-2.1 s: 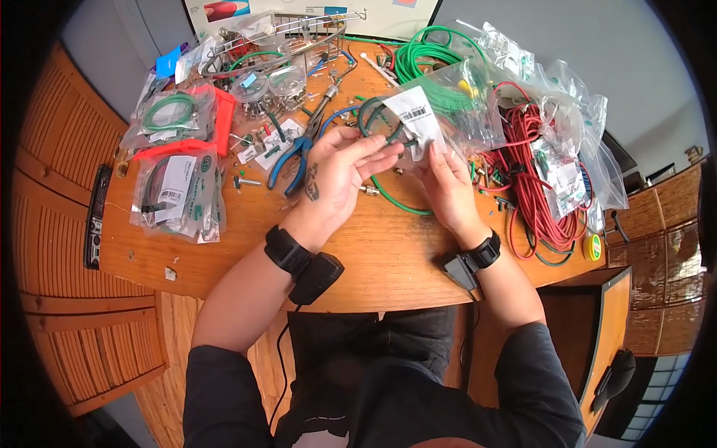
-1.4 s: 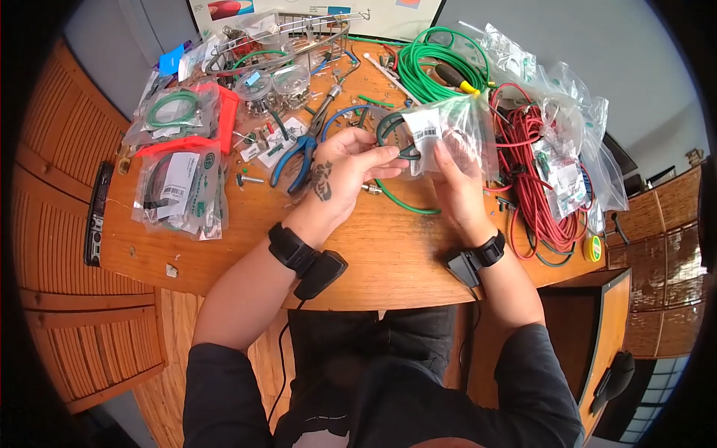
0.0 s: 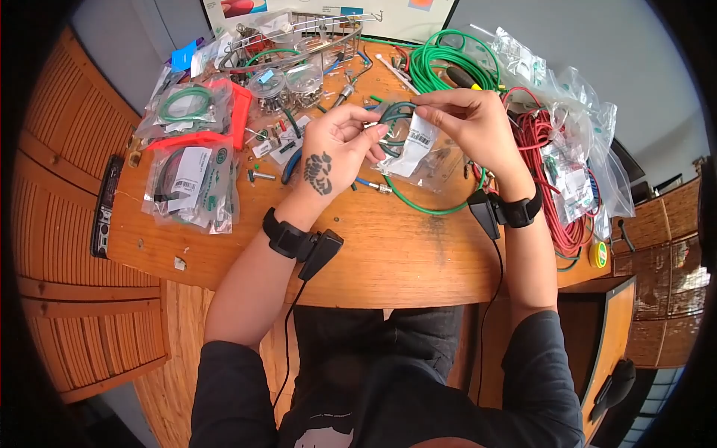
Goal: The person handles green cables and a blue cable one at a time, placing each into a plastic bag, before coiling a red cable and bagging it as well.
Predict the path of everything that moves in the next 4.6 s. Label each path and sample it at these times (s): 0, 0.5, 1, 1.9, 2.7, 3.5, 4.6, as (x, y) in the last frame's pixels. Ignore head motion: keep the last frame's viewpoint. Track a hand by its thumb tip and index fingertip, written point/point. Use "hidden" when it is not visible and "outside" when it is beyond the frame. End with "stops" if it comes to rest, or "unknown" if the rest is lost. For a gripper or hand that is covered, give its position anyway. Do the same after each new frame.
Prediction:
short dark green coiled cable: (398, 125) (403, 128) (399, 129) (421, 134) (437, 140) (412, 169) (410, 161)
clear plastic bag with white label: (429, 151) (431, 157) (427, 150) (417, 138) (427, 134) (415, 155) (411, 150)
left hand: (384, 130)/(381, 121) (391, 132)/(391, 109) (389, 135)/(402, 114) (392, 126)/(398, 110) (396, 130)/(388, 102) (401, 143)/(404, 134) (399, 129)/(407, 122)
right hand: (423, 112)/(419, 101) (425, 129)/(415, 108) (421, 120)/(411, 106) (407, 109)/(396, 100) (468, 106)/(453, 99) (421, 163)/(424, 137) (445, 151)/(428, 131)

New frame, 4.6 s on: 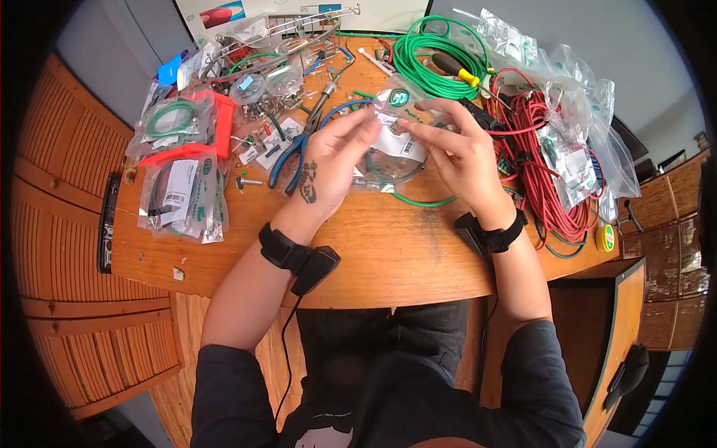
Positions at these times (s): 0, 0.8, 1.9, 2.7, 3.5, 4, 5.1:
short dark green coiled cable: (394, 155) (403, 159) (206, 145) (170, 182) stops
clear plastic bag with white label: (394, 143) (400, 144) (205, 149) (176, 186) stops
short blue cable with metal connectors: (334, 110) (334, 110) (334, 110) (340, 113) (341, 106) (332, 78) (310, 100)
left hand: (376, 123)/(386, 114) (383, 128)/(384, 116) (347, 119)/(365, 128) (292, 93)/(305, 92) (342, 149)/(337, 122) (334, 123)/(321, 87) (356, 131)/(368, 139)
right hand: (429, 141)/(407, 122) (430, 128)/(432, 119) (181, 112)/(155, 111) (318, 65)/(310, 60) (419, 170)/(411, 158) (424, 162)/(421, 147) (444, 157)/(434, 147)

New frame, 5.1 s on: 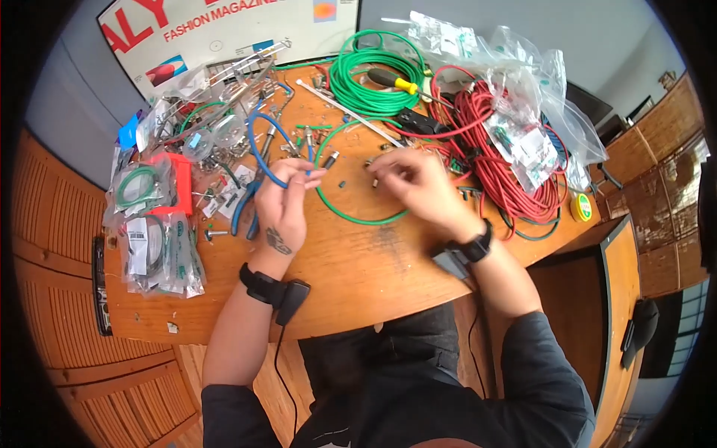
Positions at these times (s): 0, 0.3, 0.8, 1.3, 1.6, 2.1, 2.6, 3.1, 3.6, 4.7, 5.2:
short blue cable with metal connectors: (254, 146) (265, 159) (274, 158) (252, 165) (231, 215) (237, 214) (243, 152) (298, 139) (331, 153) (358, 132) (343, 176)
clear plastic bag with white label: (443, 39) (443, 39) (437, 30) (376, 83) (316, 166) (317, 157) (357, 173) stops
left hand: (294, 171)/(308, 176) (304, 175)/(312, 181) (305, 184)/(311, 182) (298, 176)/(308, 165) (311, 180)/(309, 163) (308, 171)/(308, 167) (272, 159)/(285, 175) (271, 177)/(292, 189) (298, 174)/(326, 176) (345, 187)/(348, 174) (290, 156)/(307, 162)
right hand: (386, 176)/(375, 168) (446, 40)/(445, 31) (456, 40)/(450, 34) (412, 111)/(411, 105) (371, 184)/(380, 182) (359, 178)/(383, 97) (376, 176)/(373, 157) (370, 187)/(381, 120) (379, 164)/(377, 170) (384, 164)/(363, 170) (381, 158)/(361, 155)

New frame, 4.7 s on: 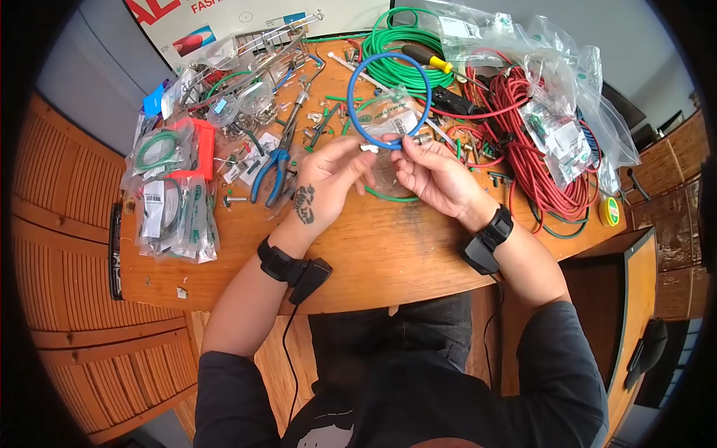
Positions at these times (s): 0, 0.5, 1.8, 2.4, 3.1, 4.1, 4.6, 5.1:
short blue cable with metal connectors: (389, 103) (370, 148) (385, 195) (384, 189) (393, 189) (354, 142) (375, 160) (377, 150)
clear plastic bag with white label: (394, 129) (394, 129) (394, 129) (394, 129) (394, 129) (391, 138) (379, 128) (374, 180)
left hand: (372, 157)/(376, 145) (316, 122)/(334, 130) (366, 173)/(374, 168) (367, 155)/(365, 154) (378, 175)/(378, 172) (339, 135)/(348, 144) (360, 154)/(367, 151) (354, 152)/(356, 133)
right hand: (414, 137)/(391, 142) (411, 132)/(391, 127) (384, 166)/(375, 158) (385, 166)/(381, 155) (388, 167)/(391, 157) (430, 138)/(429, 113) (415, 133)/(420, 121) (405, 154)/(389, 114)

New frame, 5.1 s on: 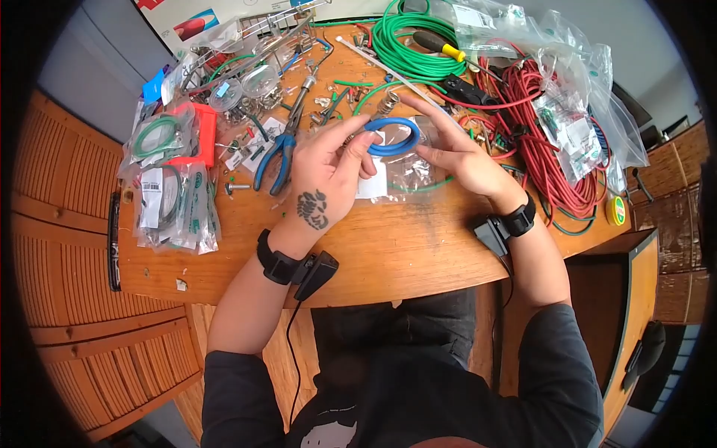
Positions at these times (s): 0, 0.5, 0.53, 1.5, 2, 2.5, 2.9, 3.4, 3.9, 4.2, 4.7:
short blue cable with metal connectors: (391, 137) (392, 143) (393, 144) (405, 162) (399, 172) (388, 128) (396, 134) (401, 157) (407, 150) (406, 161) (413, 153)
clear plastic bag with white label: (394, 168) (400, 161) (400, 161) (389, 186) (387, 198) (399, 156) (397, 157) (401, 179) (407, 178) stops
left hand: (368, 138)/(369, 119) (375, 142)/(378, 126) (376, 143)/(379, 128) (386, 162)/(391, 147) (381, 169)/(382, 153) (371, 130)/(368, 125) (375, 136)/(376, 131) (385, 158)/(385, 149) (389, 154)/(384, 142) (389, 166)/(382, 153) (394, 158)/(386, 150)
right hand: (420, 142)/(403, 100) (431, 121)/(400, 121) (431, 122)/(400, 122) (425, 124)/(389, 133) (414, 139)/(385, 140) (428, 127)/(403, 109) (434, 121)/(395, 118) (427, 129)/(398, 126) (438, 122)/(396, 109) (435, 128)/(386, 119) (444, 119)/(414, 104)

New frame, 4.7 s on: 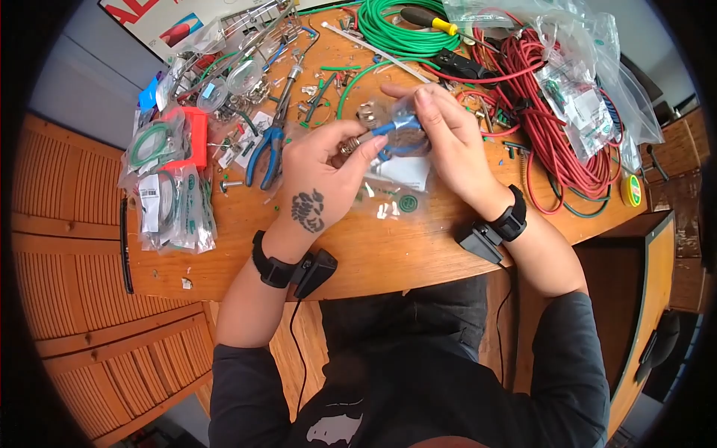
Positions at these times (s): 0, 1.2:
right hand: (424, 96)/(393, 83) (416, 97)/(371, 109)

